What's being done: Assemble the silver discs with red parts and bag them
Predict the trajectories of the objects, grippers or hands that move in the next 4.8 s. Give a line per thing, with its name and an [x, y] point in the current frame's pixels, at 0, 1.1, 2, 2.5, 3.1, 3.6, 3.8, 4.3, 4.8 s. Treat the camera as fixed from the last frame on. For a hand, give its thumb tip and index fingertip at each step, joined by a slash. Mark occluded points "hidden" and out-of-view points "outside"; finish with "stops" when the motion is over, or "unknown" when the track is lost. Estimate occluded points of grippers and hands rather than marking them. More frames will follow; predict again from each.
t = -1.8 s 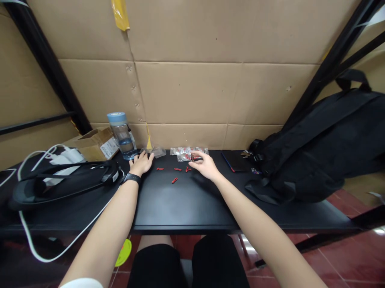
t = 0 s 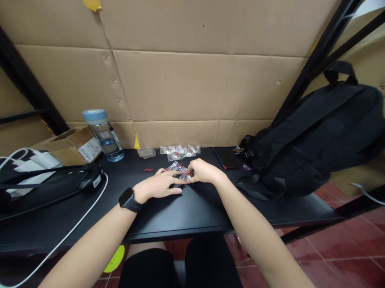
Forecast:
assembled silver disc pair with red parts: [189, 173] [179, 174] [177, 169] [177, 166] [178, 160] [174, 156] [174, 156] [174, 156] hidden
small clear plastic bag: [179, 171] [179, 177] [176, 170] [177, 166] [177, 161] [174, 156] [174, 156] [174, 156] hidden
silver disc: hidden hidden hidden hidden hidden [198, 164] [200, 162] [200, 161] [188, 159]
left hand: [182, 192]/[189, 185] [171, 180]/[171, 176] [173, 174]/[167, 175] [172, 170]/[172, 171] [172, 166]/[172, 169] [166, 169]/[165, 169] [166, 166]/[165, 169] [167, 173]/[169, 171] [170, 165]/[171, 165]
right hand: [190, 184]/[189, 178] [184, 178]/[182, 174] [183, 174]/[181, 170] [178, 168]/[179, 171] [183, 162]/[182, 164] [194, 155]/[197, 154] [197, 167]/[197, 160] [198, 167]/[197, 161] [184, 166]/[184, 158]

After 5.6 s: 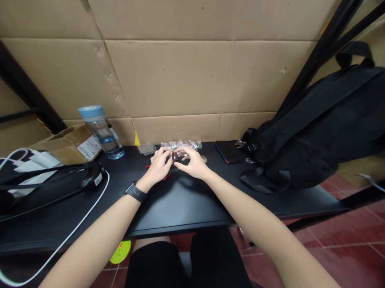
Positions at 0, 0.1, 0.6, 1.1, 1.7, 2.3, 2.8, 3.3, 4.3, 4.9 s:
silver disc: [176, 157] [176, 157] [178, 154] [177, 155] [180, 171] stops
silver disc: [204, 159] [204, 159] [204, 159] hidden hidden [201, 158] [183, 152] [173, 157] [176, 159] [177, 161]
small red part: [173, 157] [173, 158] [175, 155] [176, 156] [179, 170] stops
small red part: [165, 178] [165, 178] [165, 178] [165, 178] [165, 178] [167, 174] [172, 158] [170, 158] [174, 161] [175, 163]
left hand: [173, 158]/[175, 159] [172, 157]/[175, 158] [174, 157]/[174, 156] [171, 154]/[173, 152] [170, 168]/[168, 168] [169, 177]/[168, 177] [174, 159]/[171, 157] [175, 158]/[168, 155] [180, 162]/[172, 158] [175, 164]/[175, 165]
right hand: [176, 165]/[174, 154] [177, 165]/[174, 154] [175, 160]/[179, 157] [178, 156]/[180, 161] [191, 158]/[191, 157] [199, 162]/[198, 155] [182, 160]/[183, 150] [175, 166]/[176, 156] [181, 162]/[180, 162] [180, 163]/[178, 160]

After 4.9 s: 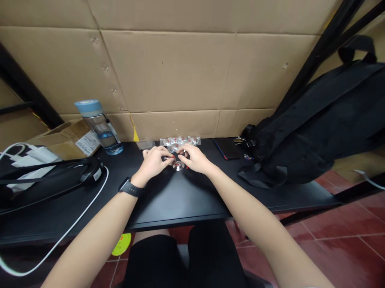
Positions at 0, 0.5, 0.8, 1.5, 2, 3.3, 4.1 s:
small clear plastic bag: [146, 144] [146, 144] [146, 144] [146, 144] [149, 146] [171, 155] [175, 157]
silver disc: [179, 166] [178, 156] [177, 157] [176, 160] [179, 154] [185, 146] [184, 159]
silver disc: [176, 156] [172, 157] [174, 157] [174, 160] [177, 154] [183, 146] [182, 159]
small red part: [179, 166] [181, 154] [179, 156] [180, 155] [181, 155] hidden hidden
left hand: [174, 159]/[174, 160] [169, 157]/[168, 158] [173, 157]/[172, 157] [170, 158]/[172, 155] [151, 148]/[151, 150] [162, 157]/[170, 151] [170, 170]/[179, 169]
right hand: [179, 158]/[176, 156] [179, 156]/[180, 156] [176, 155]/[179, 155] [174, 157]/[174, 155] [176, 162]/[177, 152] [183, 153]/[184, 144] [181, 169]/[186, 164]

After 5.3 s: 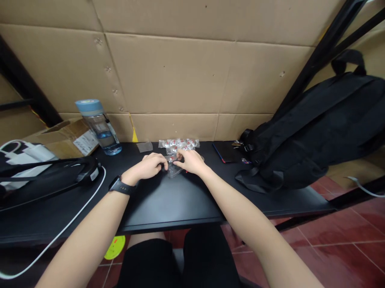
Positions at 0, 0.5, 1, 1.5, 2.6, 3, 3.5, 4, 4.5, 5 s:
small clear plastic bag: [173, 167] [175, 165] [174, 161] [172, 158] [171, 149] [171, 149] [171, 149] hidden hidden hidden
silver disc: [174, 164] [175, 162] [174, 161] [173, 158] [171, 150] [171, 150] hidden hidden hidden hidden
silver disc: [173, 164] [174, 162] [172, 161] [172, 158] [170, 150] [170, 150] hidden hidden hidden hidden
silver disc: hidden hidden hidden hidden hidden [196, 154] [200, 149] [192, 153] [178, 154] [175, 154]
small red part: [188, 171] [188, 171] [188, 171] [188, 171] [188, 171] [188, 171] [189, 172] [180, 165] [176, 155] [174, 156]
left hand: [160, 167]/[167, 172] [167, 166]/[166, 166] [165, 162]/[164, 166] [164, 159]/[167, 153] [148, 153]/[153, 151] [148, 164]/[149, 165] [187, 176]/[190, 173] [178, 166]/[184, 164] [176, 158]/[175, 151] [173, 157]/[173, 150]
right hand: [175, 162]/[177, 158] [180, 161]/[179, 164] [179, 161]/[177, 158] [178, 157]/[175, 156] [195, 160]/[192, 152] [194, 162]/[193, 155] [197, 157]/[196, 149] [191, 161]/[186, 153] [180, 160]/[180, 149] [178, 161]/[179, 152]

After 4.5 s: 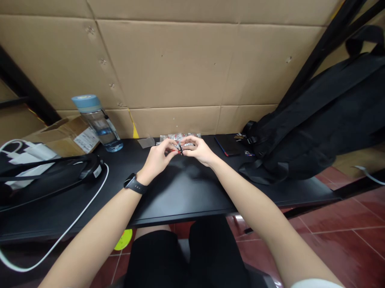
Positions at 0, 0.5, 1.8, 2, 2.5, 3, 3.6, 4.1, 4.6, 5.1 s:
silver disc: [180, 148] [176, 149] [176, 148] [176, 148] [176, 145] [179, 149] [183, 161] stops
silver disc: [199, 152] [199, 152] [199, 152] [199, 152] [199, 152] [199, 152] [199, 152] [199, 155] [197, 151] [174, 147]
small red part: [179, 150] [176, 151] [177, 149] [176, 149] [176, 147] [178, 150] [184, 161] stops
small red part: hidden hidden hidden hidden hidden hidden [160, 156] [161, 157] [175, 153] [170, 146]
left hand: [178, 153]/[178, 146] [176, 151]/[175, 144] [179, 148]/[170, 145] [179, 148]/[170, 146] [174, 144]/[171, 141] [177, 155]/[178, 149] [160, 159]/[161, 156] [162, 156]/[161, 160] [175, 155]/[174, 152] [175, 147]/[169, 139]
right hand: [182, 155]/[183, 144] [181, 156]/[182, 147] [179, 149]/[179, 148] [179, 148]/[179, 149] [179, 144]/[179, 149] [182, 145]/[181, 148] [195, 156]/[192, 150] [199, 161]/[196, 153] [197, 159]/[192, 150] [172, 157]/[171, 143]

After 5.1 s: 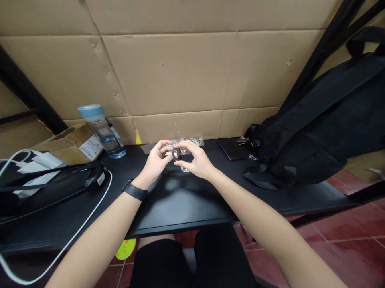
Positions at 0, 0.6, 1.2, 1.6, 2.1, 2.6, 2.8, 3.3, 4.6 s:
silver disc: [177, 154] [179, 153] [178, 153] [178, 153] [178, 153] [180, 149] [179, 152] [177, 151] [175, 163]
left hand: [177, 153]/[172, 145] [177, 155]/[177, 153] [177, 153]/[177, 154] [176, 155]/[172, 151] [177, 154]/[169, 147] [176, 153]/[176, 152] [176, 153]/[177, 153] [175, 153]/[175, 153] [174, 160]/[174, 163]
right hand: [174, 164]/[173, 149] [175, 163]/[177, 147] [174, 163]/[176, 147] [175, 164]/[179, 150] [177, 166]/[182, 151] [180, 158]/[184, 148] [178, 161]/[183, 149] [178, 155]/[180, 155] [186, 167]/[185, 167]

